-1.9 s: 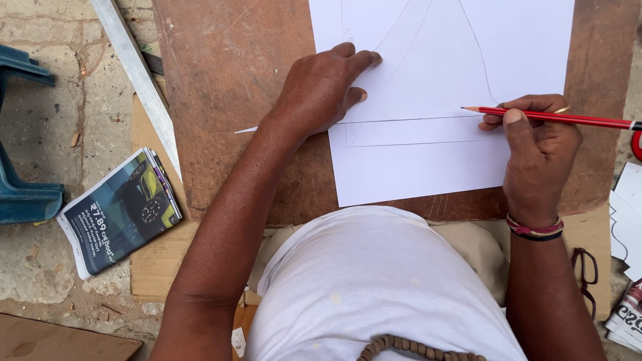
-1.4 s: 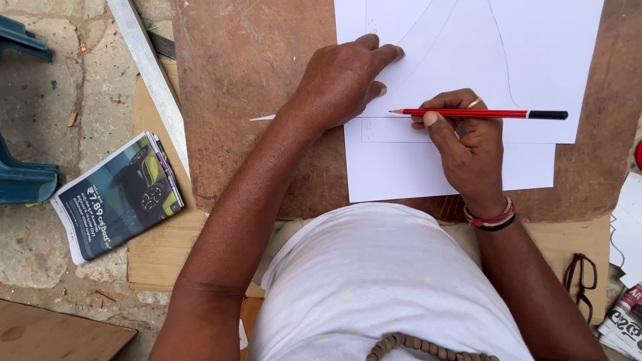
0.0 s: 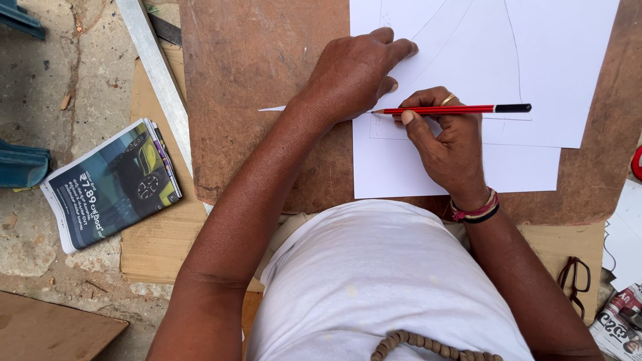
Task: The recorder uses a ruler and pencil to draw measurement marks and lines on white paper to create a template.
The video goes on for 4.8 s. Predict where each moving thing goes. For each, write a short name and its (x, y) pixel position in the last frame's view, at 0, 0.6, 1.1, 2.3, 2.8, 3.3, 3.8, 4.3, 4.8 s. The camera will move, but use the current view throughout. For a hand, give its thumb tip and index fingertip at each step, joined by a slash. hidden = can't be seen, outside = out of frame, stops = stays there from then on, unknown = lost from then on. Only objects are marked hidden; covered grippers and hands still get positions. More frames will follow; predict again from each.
red pencil with black end: (451, 109) (452, 109) (523, 110) (488, 115) (488, 115) (537, 114) (536, 119) stops
right hand: (404, 111)/(405, 110) (403, 112)/(404, 111) (467, 106)/(467, 102) (437, 112)/(438, 110) (440, 110)/(440, 107) (482, 108)/(481, 108) (482, 114)/(482, 113) stops

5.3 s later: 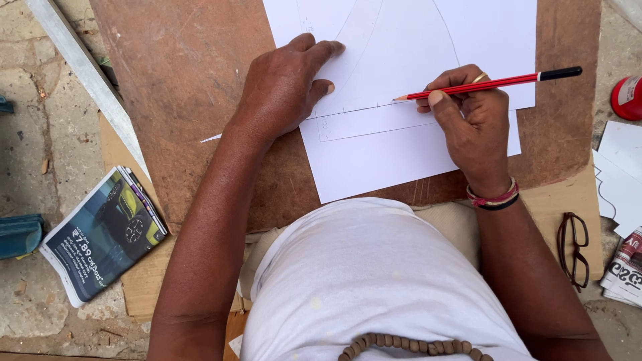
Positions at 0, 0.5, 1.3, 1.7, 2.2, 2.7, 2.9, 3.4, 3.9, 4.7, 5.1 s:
red pencil with black end: (488, 85) (483, 89) (479, 89) (536, 76) (524, 83) (522, 82) (522, 82) (521, 82) (566, 77) (548, 84) (544, 85)
right hand: (434, 90)/(432, 91) (429, 93)/(430, 95) (427, 94)/(428, 96) (479, 76)/(477, 77) (470, 85)/(467, 87) (467, 83)/(465, 86) (467, 84)/(465, 87) (466, 82)/(464, 84) (506, 73)/(502, 80) (493, 83)/(490, 85) (490, 84)/(487, 86)

